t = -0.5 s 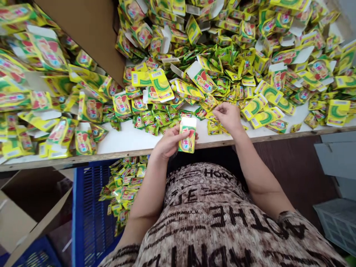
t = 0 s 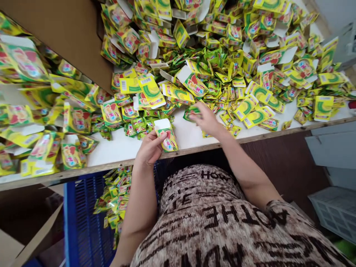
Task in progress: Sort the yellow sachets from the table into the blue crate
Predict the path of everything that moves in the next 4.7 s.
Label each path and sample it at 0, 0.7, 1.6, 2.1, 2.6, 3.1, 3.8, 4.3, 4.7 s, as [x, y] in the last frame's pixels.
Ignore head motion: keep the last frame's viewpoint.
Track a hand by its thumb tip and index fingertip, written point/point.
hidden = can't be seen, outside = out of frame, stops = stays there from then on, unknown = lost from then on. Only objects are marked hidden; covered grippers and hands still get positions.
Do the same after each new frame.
small yellow-green carton: [167, 136] [186, 132] [189, 140] [188, 138] [188, 138] [190, 139] [191, 139] [191, 141] [150, 178]
bunch of green and yellow sachets: [192, 113] [224, 127] [195, 127] [191, 131] hidden hidden hidden hidden hidden
left hand: [167, 135]/[165, 133] [191, 132]/[188, 125] [195, 137]/[196, 133] [195, 140]/[195, 135] [195, 139]/[196, 134] [188, 135]/[188, 127] [190, 137]/[191, 131] [193, 143]/[194, 137] [150, 166]/[148, 160]
right hand: [192, 117]/[190, 112] [220, 125]/[226, 122] [197, 129]/[192, 127] [197, 130]/[189, 130] [189, 143]/[189, 140] [192, 133]/[189, 129] [194, 135]/[192, 131] [199, 134]/[194, 134] [191, 113]/[185, 116]

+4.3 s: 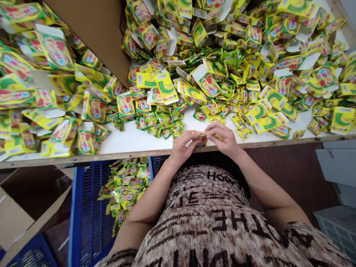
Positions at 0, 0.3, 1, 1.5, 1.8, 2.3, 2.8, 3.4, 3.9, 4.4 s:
small yellow-green carton: [200, 139] [157, 170] hidden hidden hidden hidden hidden hidden hidden hidden
small yellow-green carton: [166, 88] [166, 88] [166, 88] [165, 87] [164, 80] [205, 124] [210, 134] [214, 133] [211, 135] [214, 137]
bunch of green and yellow sachets: hidden [200, 114] [222, 135] [218, 137] [219, 136] [243, 110] [219, 120] [217, 128] hidden hidden
left hand: [202, 141]/[203, 135] [158, 159]/[157, 153] [167, 126]/[166, 126] [165, 94]/[171, 84] [162, 93]/[166, 83] [206, 125]/[203, 121] [214, 134]/[211, 130] [217, 135]/[215, 133] [217, 139]/[214, 135] [212, 136]/[219, 131]
right hand: [209, 132]/[204, 133] [201, 112]/[195, 113] [218, 134]/[220, 131] [216, 140]/[217, 135] [216, 142]/[216, 138] [238, 112]/[239, 107] [216, 122]/[213, 117] [217, 127]/[214, 129] [214, 133]/[213, 136] [221, 134]/[218, 131]

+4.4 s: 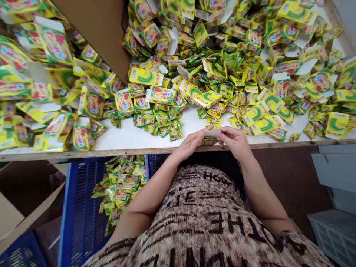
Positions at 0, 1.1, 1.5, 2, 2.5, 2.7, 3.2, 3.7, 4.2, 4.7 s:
small yellow-green carton: [211, 137] [211, 136] [212, 134] [120, 170] hidden hidden hidden hidden hidden hidden
bunch of green and yellow sachets: hidden hidden [176, 131] [173, 133] [214, 130] [218, 135] [217, 134] [217, 139] [221, 137] [227, 134]
left hand: [209, 136]/[216, 132] [211, 134]/[212, 128] [210, 139]/[215, 132] [109, 168]/[106, 165] [150, 140]/[149, 135] [209, 133]/[210, 131] [207, 134]/[212, 130] [217, 138]/[213, 137] [217, 133]/[214, 133] [223, 133]/[220, 128]
right hand: [218, 135]/[216, 132] [214, 133]/[213, 128] [217, 137]/[215, 135] [172, 138]/[166, 133] [215, 127]/[217, 123] [217, 137]/[217, 130] [216, 131]/[221, 130] [215, 139]/[216, 137] [217, 137]/[220, 136] [222, 132]/[222, 130]

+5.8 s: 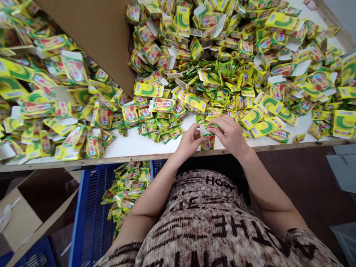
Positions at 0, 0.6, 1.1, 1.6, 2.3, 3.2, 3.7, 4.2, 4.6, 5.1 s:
small yellow-green carton: [207, 138] [208, 139] [207, 140] [210, 139] [209, 139] [210, 139] [132, 199] hidden hidden hidden
bunch of green and yellow sachets: [213, 127] [208, 132] hidden hidden hidden hidden hidden hidden hidden hidden
bunch of green and yellow sachets: hidden hidden hidden hidden hidden [199, 119] [195, 126] [211, 119] [213, 133] [210, 133]
left hand: [211, 140]/[204, 131] [211, 140]/[209, 135] [211, 142]/[211, 137] [208, 136]/[208, 129] [208, 132]/[209, 129] [208, 143]/[210, 132] [136, 192]/[133, 194] [151, 146]/[152, 142] [210, 132]/[208, 128] [212, 136]/[208, 130]
right hand: [208, 128]/[205, 125] [212, 132]/[208, 131] [207, 149]/[207, 144] [212, 134]/[210, 131] [212, 133]/[211, 129] [213, 125]/[209, 127] [197, 131]/[194, 128] [207, 116]/[214, 116] [216, 130]/[222, 130] [208, 135]/[211, 132]

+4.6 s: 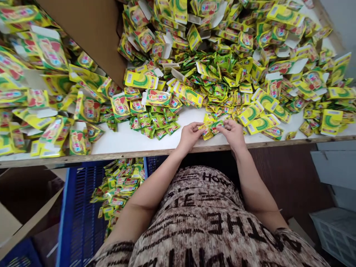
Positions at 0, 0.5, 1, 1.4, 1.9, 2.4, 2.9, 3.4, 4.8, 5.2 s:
small yellow-green carton: [190, 95] [190, 95] [192, 97] [209, 119] [200, 125] [206, 127] [203, 130] [199, 133] [203, 135] [204, 133]
bunch of green and yellow sachets: [212, 129] [210, 130] [215, 126] [222, 120] [215, 127] [213, 123] [207, 125] hidden hidden hidden
left hand: [209, 129]/[207, 124] [211, 133]/[207, 126] [190, 97]/[183, 91] [212, 125]/[212, 111] [206, 135]/[201, 120] [210, 128]/[205, 125] [212, 137]/[205, 129] [206, 134]/[203, 129] [202, 130]/[202, 126] [203, 123]/[203, 120]
right hand: [215, 127]/[221, 127] [207, 131]/[210, 128] [212, 130]/[214, 128] [217, 122]/[219, 120] [209, 130]/[212, 125] [211, 124]/[211, 123] [209, 130]/[206, 124] [197, 139]/[201, 133] [205, 131]/[204, 128] [207, 125]/[207, 122]

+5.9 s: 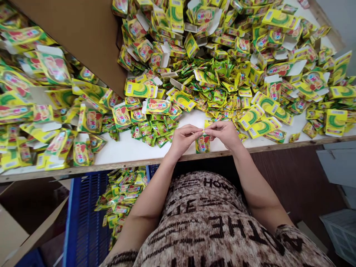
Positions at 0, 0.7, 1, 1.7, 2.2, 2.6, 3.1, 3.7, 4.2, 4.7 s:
small yellow-green carton: [202, 141] [203, 141] [202, 142] [205, 142] [140, 187] hidden hidden hidden hidden hidden
small yellow-green carton: [185, 101] [185, 101] [185, 101] [185, 101] [185, 101] [185, 101] [185, 101] [214, 123] [210, 135] [207, 143]
bunch of green and yellow sachets: hidden hidden hidden hidden [223, 125] [221, 134] [226, 142] [234, 122] [217, 131] [211, 133]
left hand: [203, 134]/[204, 132] [203, 134]/[204, 131] [204, 141]/[203, 133] [206, 140]/[210, 134] [147, 187]/[146, 186] [151, 175]/[143, 164] [182, 98]/[171, 97] [224, 132]/[214, 111] [219, 139]/[208, 115] [216, 143]/[212, 136]
right hand: [204, 132]/[206, 131] [203, 133]/[205, 131] [205, 137]/[205, 133] [220, 118]/[221, 118] [219, 128]/[224, 126] [220, 136]/[219, 131] [225, 145]/[223, 140] [230, 122]/[230, 117] [214, 134]/[217, 137] [211, 133]/[210, 134]

